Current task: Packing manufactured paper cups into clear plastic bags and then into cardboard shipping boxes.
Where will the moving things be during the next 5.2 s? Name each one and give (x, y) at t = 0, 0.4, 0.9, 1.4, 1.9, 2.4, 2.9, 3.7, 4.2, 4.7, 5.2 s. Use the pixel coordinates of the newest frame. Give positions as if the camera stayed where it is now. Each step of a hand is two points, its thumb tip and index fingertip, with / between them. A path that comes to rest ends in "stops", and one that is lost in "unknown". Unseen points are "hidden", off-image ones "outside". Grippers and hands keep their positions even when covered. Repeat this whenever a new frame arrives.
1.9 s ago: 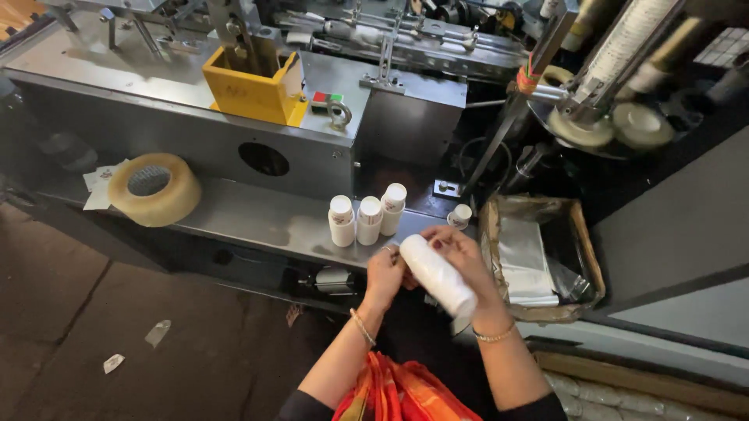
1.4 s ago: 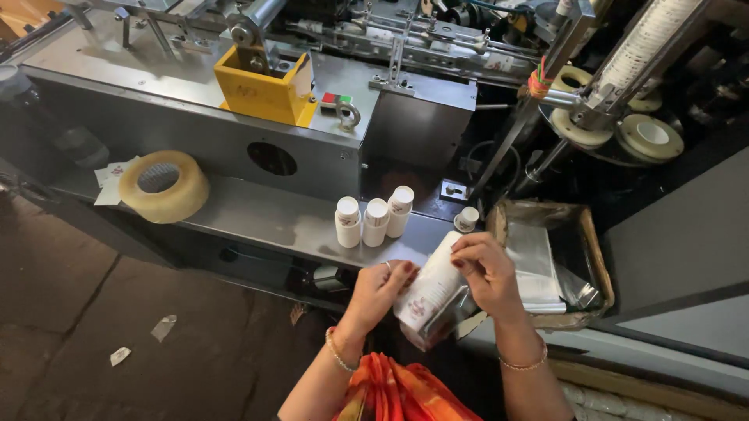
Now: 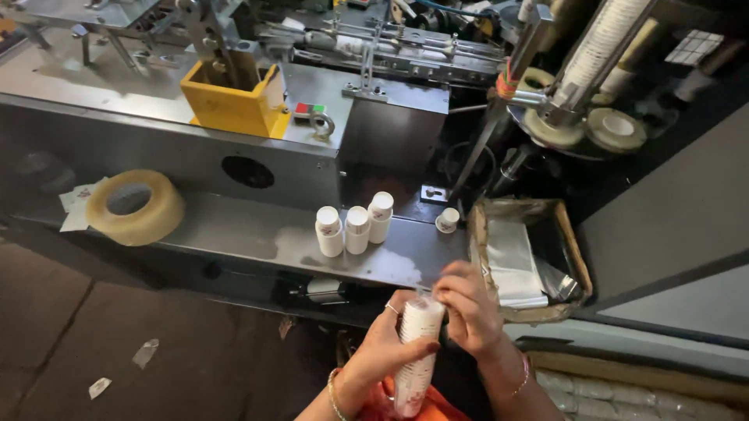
bagged stack of paper cups: (417, 351) (404, 384) hidden hidden hidden hidden hidden hidden hidden hidden hidden
short stack of white paper cups: (379, 218) (379, 218) (379, 218) (379, 218) (379, 218) (381, 228) (375, 244) (375, 244) (385, 320) (408, 347) (566, 388)
clear plastic bag: hidden hidden (514, 260) (513, 266) (441, 288) (404, 341) (400, 316) (414, 273) (387, 321) (411, 340) (565, 389)
left hand: (433, 344)/(423, 299) (436, 338)/(429, 332) (376, 225)/(377, 215) (374, 238)/(377, 231) (428, 267)/(432, 263) (401, 321)/(396, 324) (397, 302)/(403, 279) (380, 270)/(385, 271) (378, 297)/(380, 296) (413, 323)/(422, 301) (429, 314)/(428, 311)
right hand: (436, 295)/(443, 291) (421, 378)/(419, 352) (525, 274)/(521, 272) (516, 249)/(510, 247) (461, 288)/(453, 285) (384, 227)/(390, 213) (390, 318)/(384, 300) (412, 245)/(411, 246) (392, 276)/(392, 273) (433, 282)/(426, 276) (531, 357)/(545, 351)

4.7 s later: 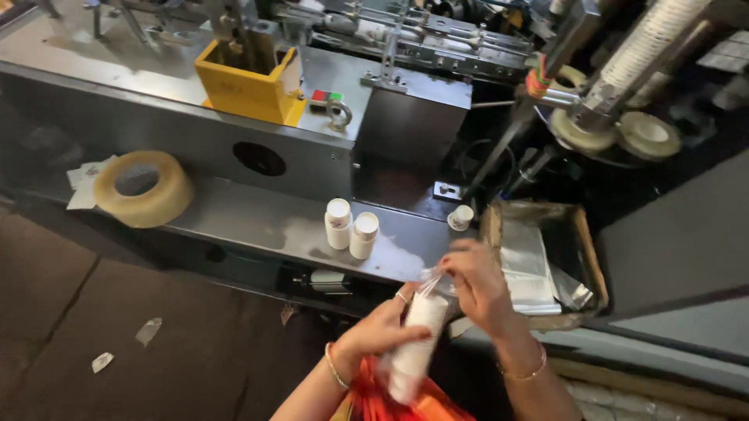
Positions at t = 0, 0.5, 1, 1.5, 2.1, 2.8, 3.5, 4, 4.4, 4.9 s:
short stack of white paper cups: (417, 345) (572, 393) hidden hidden hidden hidden hidden hidden hidden hidden
short stack of white paper cups: (364, 235) (364, 235) (364, 235) (364, 235) (364, 235) (364, 235) (411, 344) (459, 343) hidden hidden
short stack of white paper cups: (338, 223) (338, 223) (338, 223) (338, 223) (338, 223) (338, 223) (338, 223) (338, 223) (338, 223) (355, 235)
long stack of white paper cups: (641, 53) (641, 53) (641, 53) (641, 53) (641, 53) (641, 53) (641, 53) (641, 53) (641, 53) outside
clear plastic bag: (419, 337) (570, 394) hidden hidden hidden hidden hidden hidden hidden hidden
clear plastic bag: hidden (529, 263) (527, 249) (509, 283) (455, 297) (415, 236) (408, 335) (459, 343) hidden hidden
left hand: (421, 319)/(430, 297) (436, 311)/(436, 307) (419, 308)/(419, 307) (470, 266)/(472, 255) (429, 280)/(432, 274) (350, 239)/(356, 235) (385, 266)/(387, 260) (423, 308)/(425, 303) (337, 236)/(321, 220) (361, 255)/(352, 235)
right hand: (445, 279)/(438, 273) (537, 359)/(552, 353) (517, 248)/(513, 241) (520, 287)/(515, 292) (473, 288)/(465, 291) (387, 218)/(385, 215) (404, 292)/(395, 288) (467, 345)/(473, 333) (619, 186)/(606, 186) outside

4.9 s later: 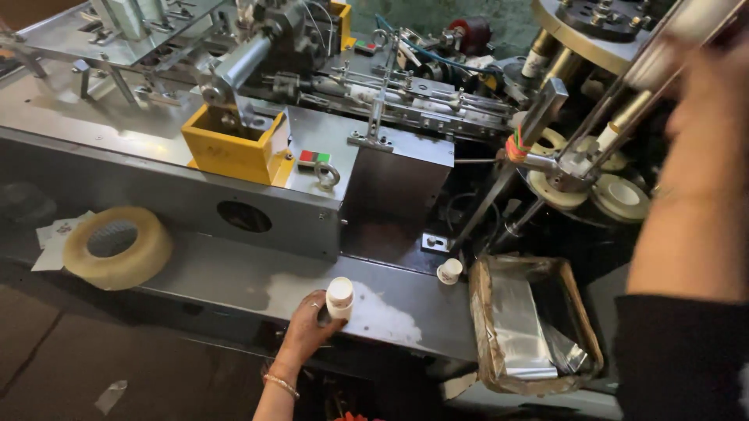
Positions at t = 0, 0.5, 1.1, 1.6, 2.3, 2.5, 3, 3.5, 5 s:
long stack of white paper cups: (685, 35) (520, 186) (372, 322) (366, 322) (352, 313) (356, 313) (455, 260) (441, 266) (441, 266)
clear plastic bag: hidden hidden hidden hidden hidden hidden hidden (486, 321) outside
left hand: (344, 320)/(335, 298) (305, 313)/(311, 310) (359, 355)/(349, 336) (375, 347)/(362, 329) (348, 350)/(350, 331) (350, 348)/(354, 333) (340, 366)/(345, 352) (348, 375)/(354, 361) (406, 378)/(408, 365)
right hand: (654, 37)/(695, 6) (583, 156)/(608, 104) (423, 311)/(418, 280) (380, 342)/(371, 306) (374, 326)/(366, 294) (373, 328)/(366, 295) (451, 277)/(461, 250) (473, 280)/(478, 265) (435, 382)/(433, 382)

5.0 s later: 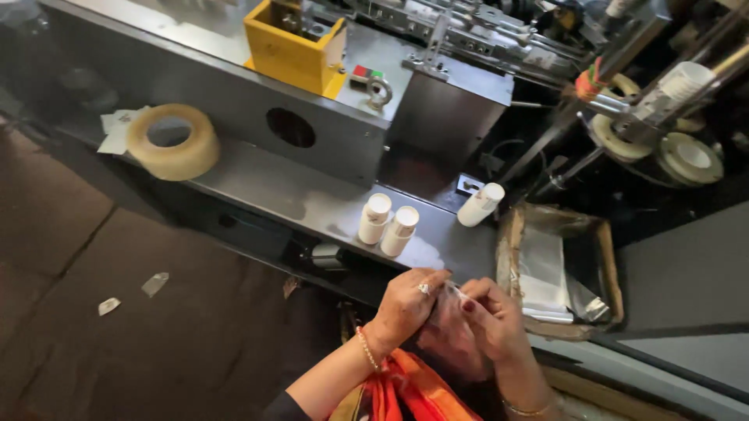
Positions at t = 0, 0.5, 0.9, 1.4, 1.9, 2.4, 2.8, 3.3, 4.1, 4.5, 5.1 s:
short stack of white paper cups: (399, 230) (399, 230) (399, 230) (432, 402) outside outside outside stops
clear plastic bag: (451, 331) (434, 307) (407, 233) (426, 390) outside outside outside stops
bagged stack of paper cups: hidden hidden hidden hidden (531, 397) (531, 397) (520, 396) (510, 378) (530, 376) stops
left hand: (442, 287)/(447, 275) (436, 318)/(436, 314) (385, 251)/(388, 248) (433, 305)/(438, 303) outside outside outside outside/(510, 418) outside outside/(505, 420) outside
right hand: (467, 298)/(464, 299) (419, 266)/(421, 268) (414, 234)/(415, 226) (438, 332)/(437, 330) outside outside (522, 405)/(516, 411) (520, 381)/(532, 367) (554, 420)/(554, 406) (504, 398)/(498, 379) outside/(545, 419)

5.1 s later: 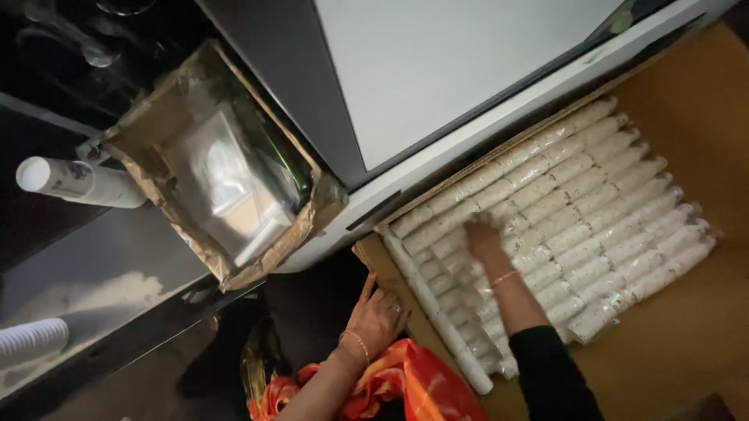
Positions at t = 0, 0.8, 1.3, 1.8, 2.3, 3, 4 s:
short stack of white paper cups: (598, 316) (598, 316) (598, 316) (598, 316) (598, 316) (598, 316) (471, 322)
clear plastic bag: (598, 316) (598, 316) (598, 316) (598, 316) (598, 316) (598, 316) (471, 322)
right hand: (468, 243)/(463, 225) (423, 263)/(413, 246) (480, 270)/(476, 244) (439, 293)/(422, 266) (501, 287)/(487, 267) (452, 278)/(449, 259) (452, 320)/(456, 314)

